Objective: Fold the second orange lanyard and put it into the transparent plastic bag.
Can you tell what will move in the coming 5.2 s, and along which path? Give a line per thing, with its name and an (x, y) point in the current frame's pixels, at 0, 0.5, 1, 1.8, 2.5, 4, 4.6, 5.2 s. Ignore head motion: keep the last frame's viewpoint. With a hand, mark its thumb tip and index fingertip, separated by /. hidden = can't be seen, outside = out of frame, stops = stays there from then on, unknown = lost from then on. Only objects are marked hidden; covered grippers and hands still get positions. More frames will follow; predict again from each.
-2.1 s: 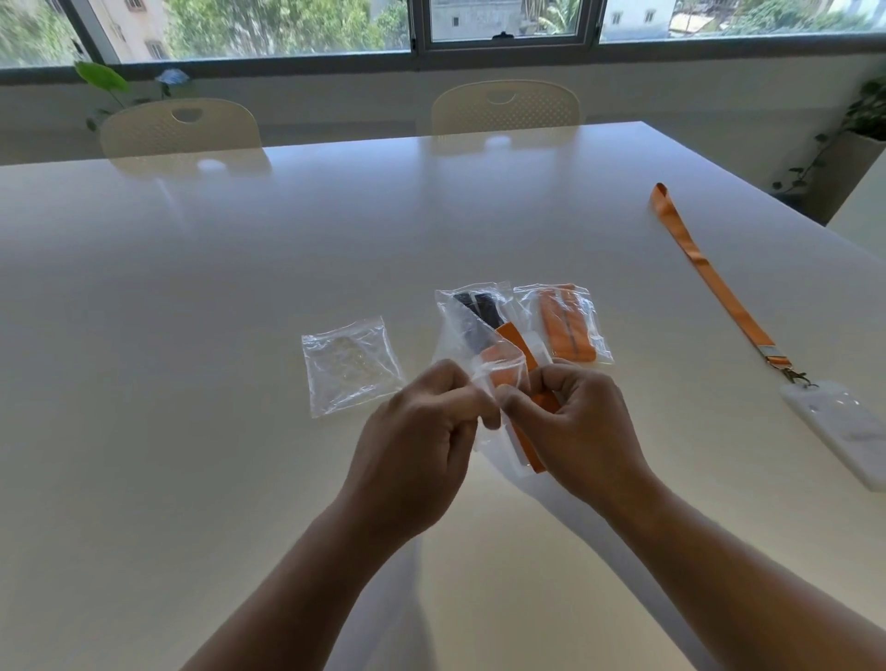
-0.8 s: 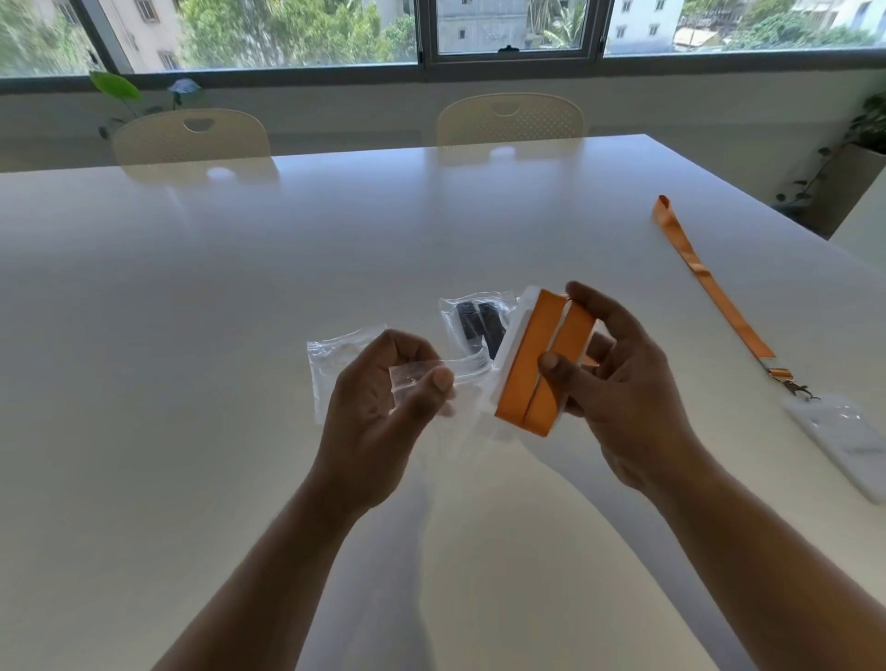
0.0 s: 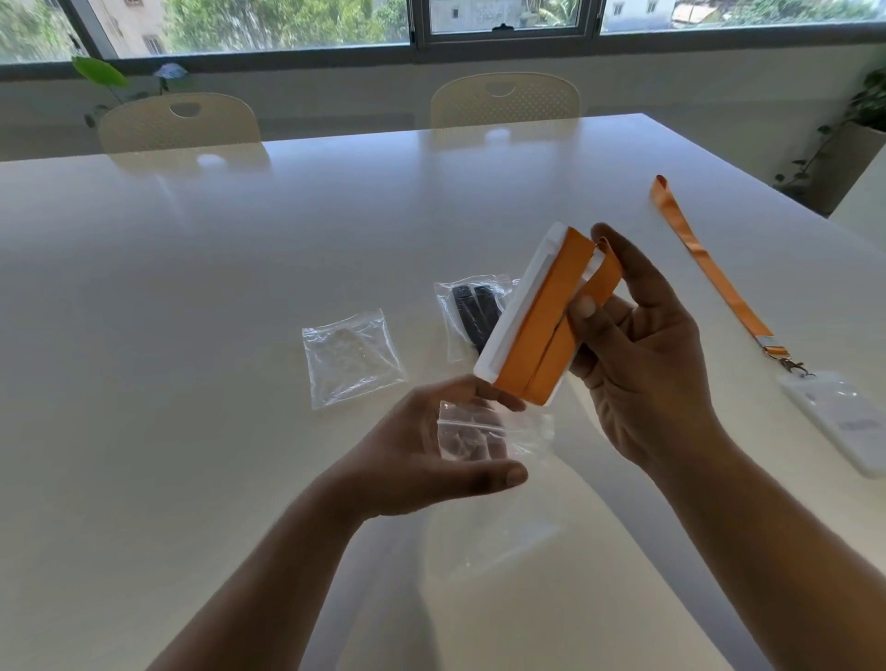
orange lanyard with badge holder: (547, 314) (524, 339) (520, 357) (501, 375) (475, 426) (510, 416) (494, 443) (490, 439)
transparent plastic zip bag: (498, 477) (500, 471) (501, 423) (481, 436) (471, 429) (510, 421) (492, 443) (491, 439)
left hand: (522, 464)/(521, 411) (531, 449)/(511, 367) (499, 398)/(496, 360) (510, 407)/(497, 399) (490, 385)/(492, 389) (455, 336)/(454, 380) (440, 334)/(448, 393) (431, 338)/(466, 380)
right hand: (585, 303)/(596, 236) (565, 316)/(564, 267) (547, 318)/(551, 280) (538, 333)/(549, 322) (501, 362)/(498, 352) (561, 323)/(536, 371) (542, 342)/(521, 391) (536, 349)/(514, 380)

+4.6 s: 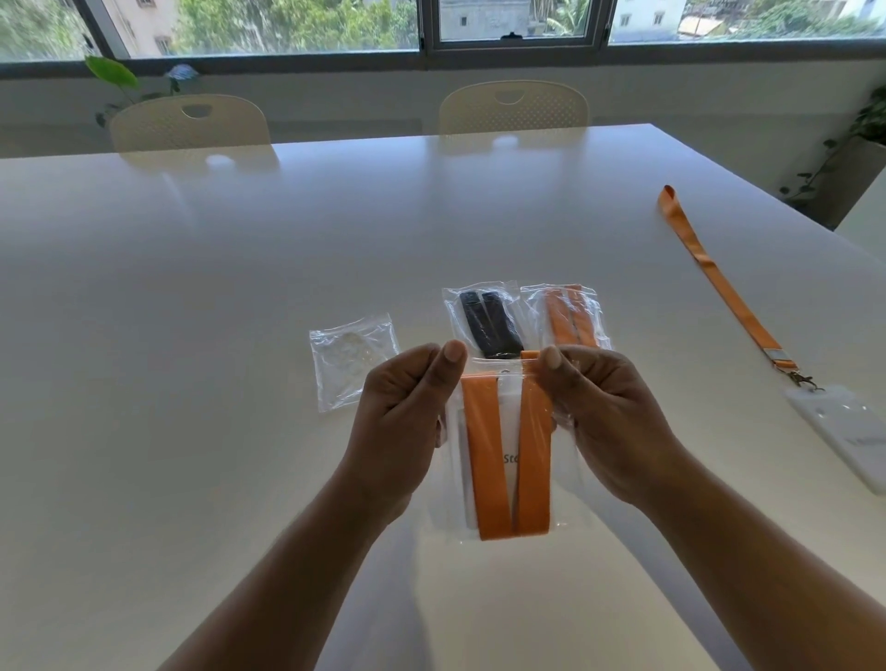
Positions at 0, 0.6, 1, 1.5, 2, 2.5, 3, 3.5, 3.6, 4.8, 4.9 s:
orange lanyard with badge holder: (505, 451) (502, 448) (505, 446) (503, 431) (504, 422) (501, 417) (458, 398) (463, 332) (445, 327) (427, 321) (427, 321)
transparent plastic zip bag: (504, 451) (503, 448) (500, 446) (502, 431) (504, 424) (501, 418) (458, 398) (462, 333) (444, 328) (425, 322) (425, 322)
left hand: (453, 341)/(460, 400) (445, 345)/(480, 388) (492, 372)/(485, 381) (474, 362)/(486, 372) (447, 353)/(476, 355) (440, 352)/(472, 350) (393, 337)/(420, 340) (435, 369)/(399, 320) (435, 379)/(399, 328) (403, 384)/(393, 327) (404, 386)/(395, 323)
right hand: (557, 351)/(532, 399) (551, 358)/(526, 388) (518, 379)/(516, 378) (536, 360)/(538, 382) (558, 350)/(540, 367) (558, 340)/(533, 364) (477, 422)/(470, 370) (472, 340)/(467, 305) (451, 330)/(449, 299) (410, 376)/(411, 330) (410, 378)/(407, 327)

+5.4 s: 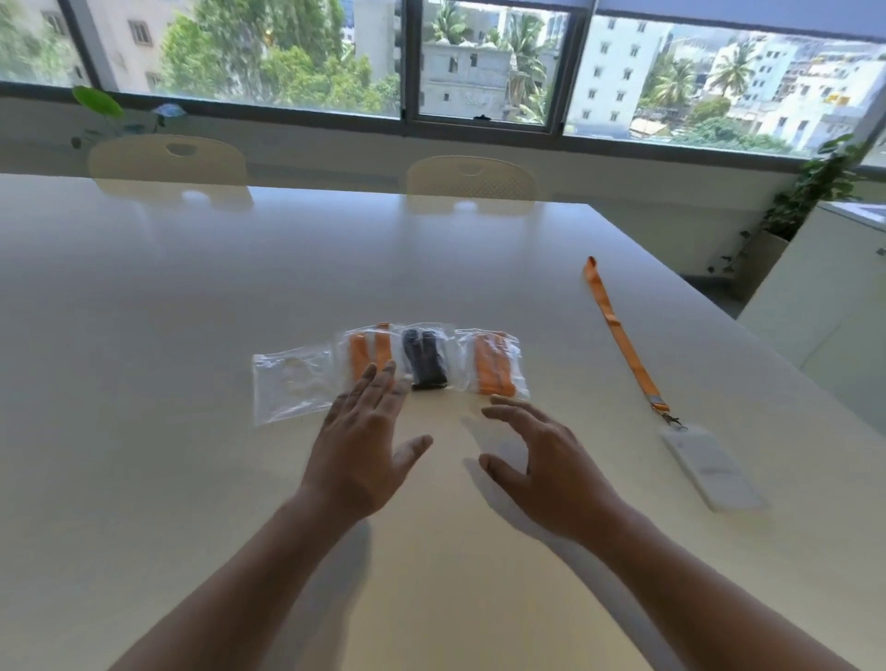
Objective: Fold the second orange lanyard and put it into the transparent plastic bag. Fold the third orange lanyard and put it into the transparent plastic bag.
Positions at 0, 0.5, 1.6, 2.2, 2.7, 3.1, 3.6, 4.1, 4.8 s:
orange lanyard with badge holder: (655, 398) (655, 398) (471, 394) (481, 408) (407, 349) (420, 365) (473, 426) (467, 409) (392, 345)
left hand: (433, 429)/(406, 364) (526, 455)/(500, 401) (447, 390)/(456, 388) (451, 399)/(468, 386) (395, 360)/(390, 360) (408, 367)/(407, 357) (447, 408)/(463, 384) (442, 378)/(459, 361) (371, 350)/(379, 338)
right hand: (479, 456)/(482, 401) (661, 455)/(711, 422) (456, 393)/(485, 341) (471, 410)/(465, 392) (439, 419)/(426, 418) (444, 418)/(441, 412) (526, 354)/(515, 323) (495, 390)/(486, 363) (462, 408)/(466, 417)

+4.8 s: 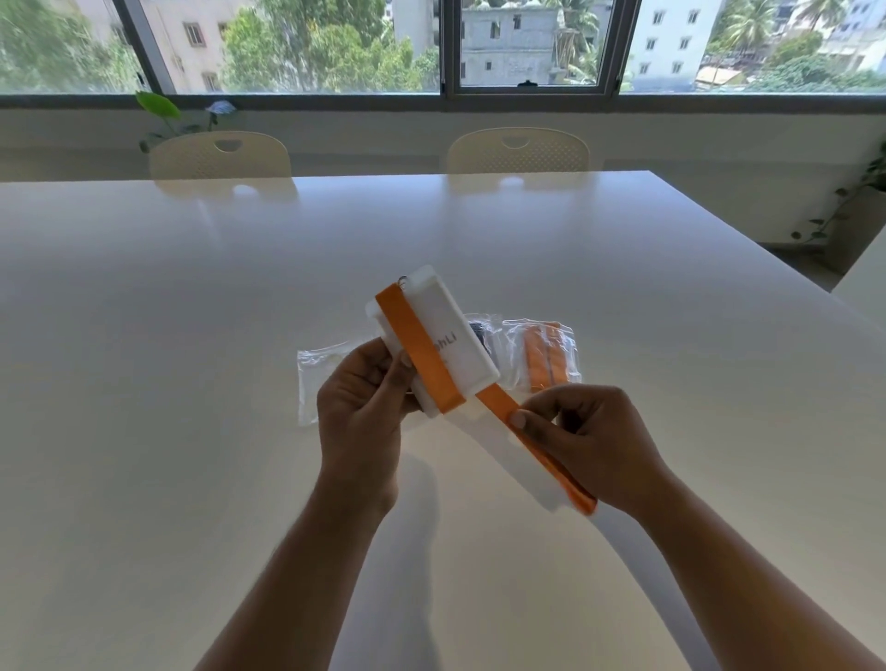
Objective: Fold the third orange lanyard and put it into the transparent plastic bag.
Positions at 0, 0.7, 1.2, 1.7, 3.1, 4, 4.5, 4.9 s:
orange lanyard with badge holder: (433, 342) (433, 351) (493, 384) (510, 411) (484, 463) (501, 452) (510, 447) (522, 441)
left hand: (409, 353)/(418, 340) (410, 361)/(410, 357) (473, 384)/(479, 387) (471, 375)/(470, 355) (466, 381)/(465, 383) (468, 382)/(490, 391) (413, 367)/(406, 374) (378, 406)/(350, 376)
right hand: (511, 415)/(515, 426) (526, 388)/(534, 431) (555, 371)/(524, 381) (533, 398)/(546, 388) (487, 444)/(469, 441) (507, 417)/(486, 379) (508, 403)/(503, 401) (523, 396)/(517, 393)

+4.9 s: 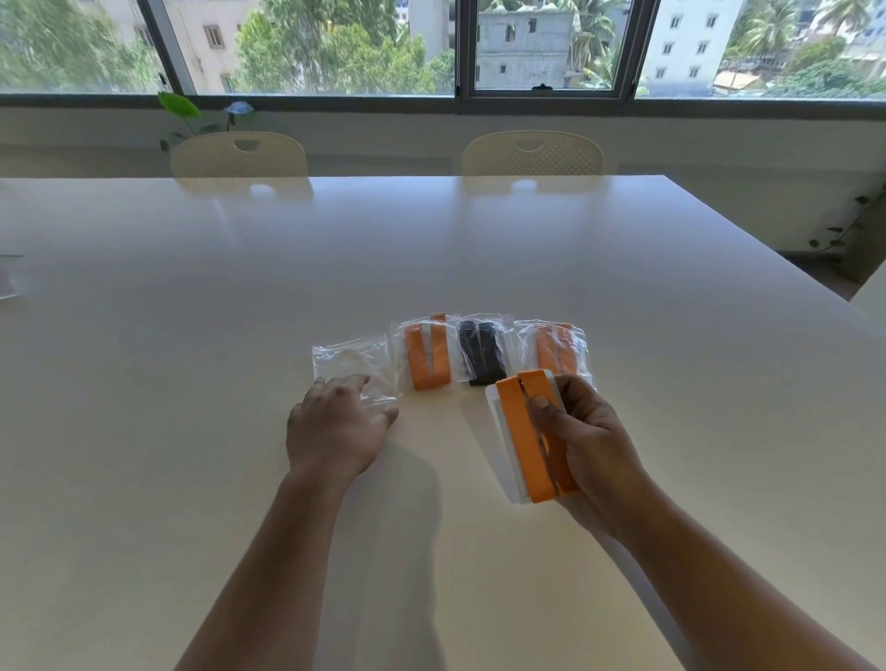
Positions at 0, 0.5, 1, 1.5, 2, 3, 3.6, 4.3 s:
orange lanyard with badge holder: (534, 437) (536, 435) (539, 436) (533, 438) (528, 439) (540, 428) (552, 409) (542, 411)
transparent plastic zip bag: (353, 368) (372, 338) (508, 367) (514, 373) (494, 382) (481, 382) (491, 360) (486, 361)
left hand: (392, 401)/(365, 371) (367, 351)/(371, 359) (481, 380)/(491, 372) (475, 368)/(490, 367) (486, 390)/(498, 383) (437, 375)/(460, 383) (531, 399)/(516, 397) (516, 387)/(513, 405)
right hand: (535, 394)/(530, 390) (537, 393)/(526, 386) (536, 394)/(526, 380) (533, 396)/(521, 383) (529, 399)/(542, 341) (545, 395)/(520, 397) (524, 404)/(532, 410) (516, 406)/(513, 403)

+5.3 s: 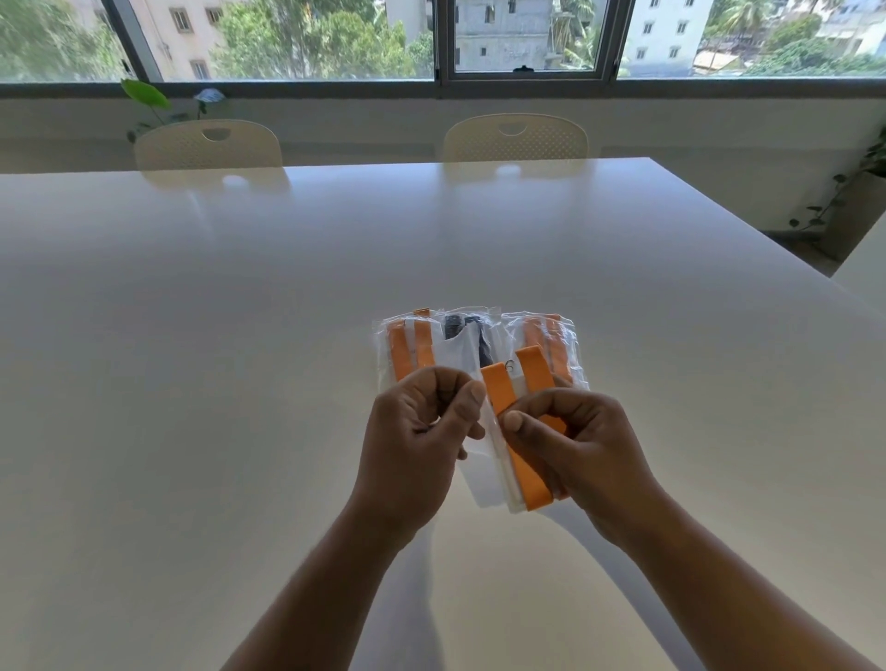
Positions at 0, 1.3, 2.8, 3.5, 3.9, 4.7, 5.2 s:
orange lanyard with badge holder: (526, 429) (534, 422) (550, 425) (545, 428) (522, 428) (602, 344) (535, 333)
transparent plastic zip bag: (462, 376) (480, 375) (500, 382) (506, 356) (459, 346) (488, 414) (497, 415)
left hand: (479, 385)/(484, 397) (508, 412)/(513, 403) (520, 424)/(486, 346) (501, 415)/(471, 343) (465, 380)/(437, 337) (518, 431)/(501, 396) (517, 433)/(497, 382)
right hand: (494, 416)/(499, 418) (514, 406)/(513, 411) (533, 395)/(528, 401) (528, 391)/(526, 397) (531, 399)/(526, 353) (632, 339)/(643, 258) (546, 326)/(579, 262)

